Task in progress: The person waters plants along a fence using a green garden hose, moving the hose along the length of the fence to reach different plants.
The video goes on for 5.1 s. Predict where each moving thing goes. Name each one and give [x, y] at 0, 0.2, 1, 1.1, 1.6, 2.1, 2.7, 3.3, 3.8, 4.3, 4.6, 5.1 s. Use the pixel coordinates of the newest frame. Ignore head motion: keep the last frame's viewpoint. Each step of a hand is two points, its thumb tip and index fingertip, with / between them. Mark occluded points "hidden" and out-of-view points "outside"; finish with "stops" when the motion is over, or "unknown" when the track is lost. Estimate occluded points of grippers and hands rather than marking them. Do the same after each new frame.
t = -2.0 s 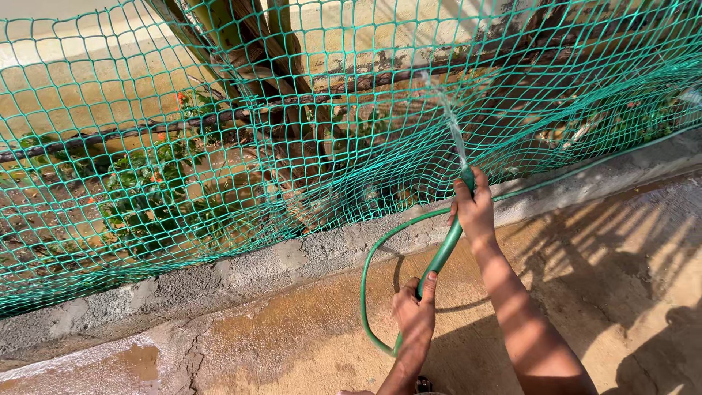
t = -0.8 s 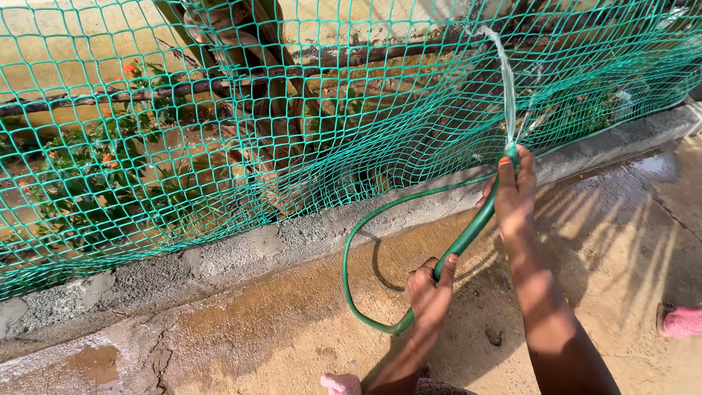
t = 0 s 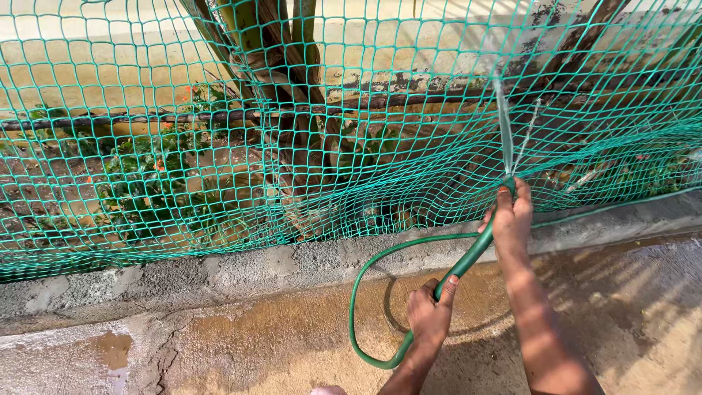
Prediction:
green garden hose: [469, 258] [472, 257] [448, 265] [439, 267] [397, 276] [359, 274] [324, 273] [321, 280] [342, 284] [375, 284] [393, 286] [392, 268]
left hand: [456, 278]/[443, 296] [458, 277]/[448, 301] [436, 285]/[427, 312] [428, 287]/[419, 314] [388, 298]/[382, 318] [359, 294]/[361, 320] [331, 294]/[343, 310] [328, 300]/[341, 321] [346, 305]/[351, 331] [370, 308]/[369, 328] [387, 309]/[383, 332] [384, 294]/[386, 309]
right hand: [502, 188]/[503, 180] [503, 188]/[504, 181] [475, 191]/[477, 184] [466, 193]/[468, 185] [414, 196]/[416, 188] [348, 196]/[351, 182] [288, 202]/[291, 186] [283, 210]/[287, 193] [317, 209]/[322, 196] [369, 207]/[372, 198] [395, 208]/[398, 199] [392, 180]/[395, 170]

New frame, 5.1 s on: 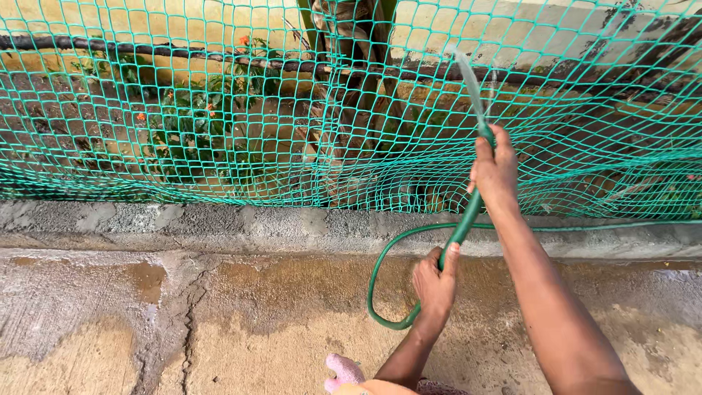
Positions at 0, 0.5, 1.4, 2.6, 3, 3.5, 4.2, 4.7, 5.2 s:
green garden hose: [465, 224] [414, 145] [372, 169] [477, 187] [472, 200] [473, 220] [467, 223] [475, 222] [481, 222]
left hand: [456, 246]/[450, 263] [408, 172]/[420, 197] [368, 192]/[380, 221] [483, 206]/[475, 234] [482, 217]/[477, 241] [477, 236]/[476, 259] [475, 240]/[472, 262] [479, 240]/[475, 261] [487, 240]/[480, 263]
right hand: [479, 140]/[480, 131] [399, 51]/[405, 45] [348, 91]/[359, 71] [472, 119]/[468, 121] [462, 135]/[461, 134] [465, 159]/[464, 158] [459, 168]/[462, 158] [471, 167]/[472, 158] [478, 166]/[478, 158]

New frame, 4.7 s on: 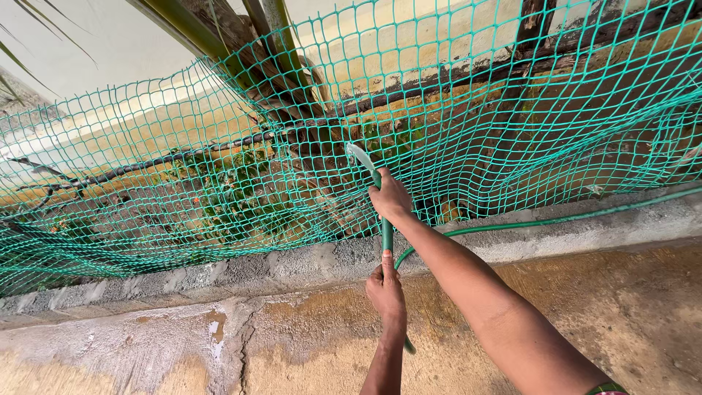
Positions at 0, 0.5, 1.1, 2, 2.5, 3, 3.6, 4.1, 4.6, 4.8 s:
green garden hose: [387, 237] [393, 236] [401, 233] [402, 225] stops
left hand: [386, 254]/[398, 273] [391, 253]/[401, 276] [398, 248]/[407, 274] [399, 243]/[409, 273] stops
right hand: [373, 187]/[377, 178] [381, 185]/[385, 176] [389, 183]/[395, 169] [388, 177]/[392, 164] [384, 173]/[392, 160] [389, 166]/[395, 166] [385, 169]/[392, 166] stops

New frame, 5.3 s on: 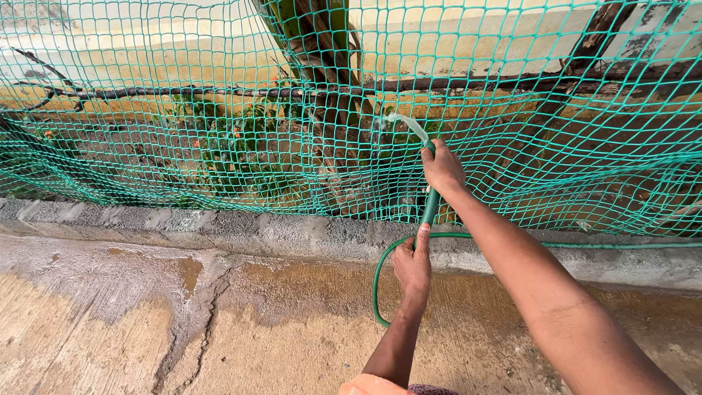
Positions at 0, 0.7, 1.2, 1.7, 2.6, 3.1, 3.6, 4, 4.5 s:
right hand: [424, 149]/[430, 146] [421, 151]/[427, 150] [424, 152]/[432, 149] [424, 153]/[432, 150] [414, 137]/[418, 133] [416, 141]/[419, 136] [415, 141]/[418, 135] [417, 146]/[420, 140] [417, 150]/[418, 146]

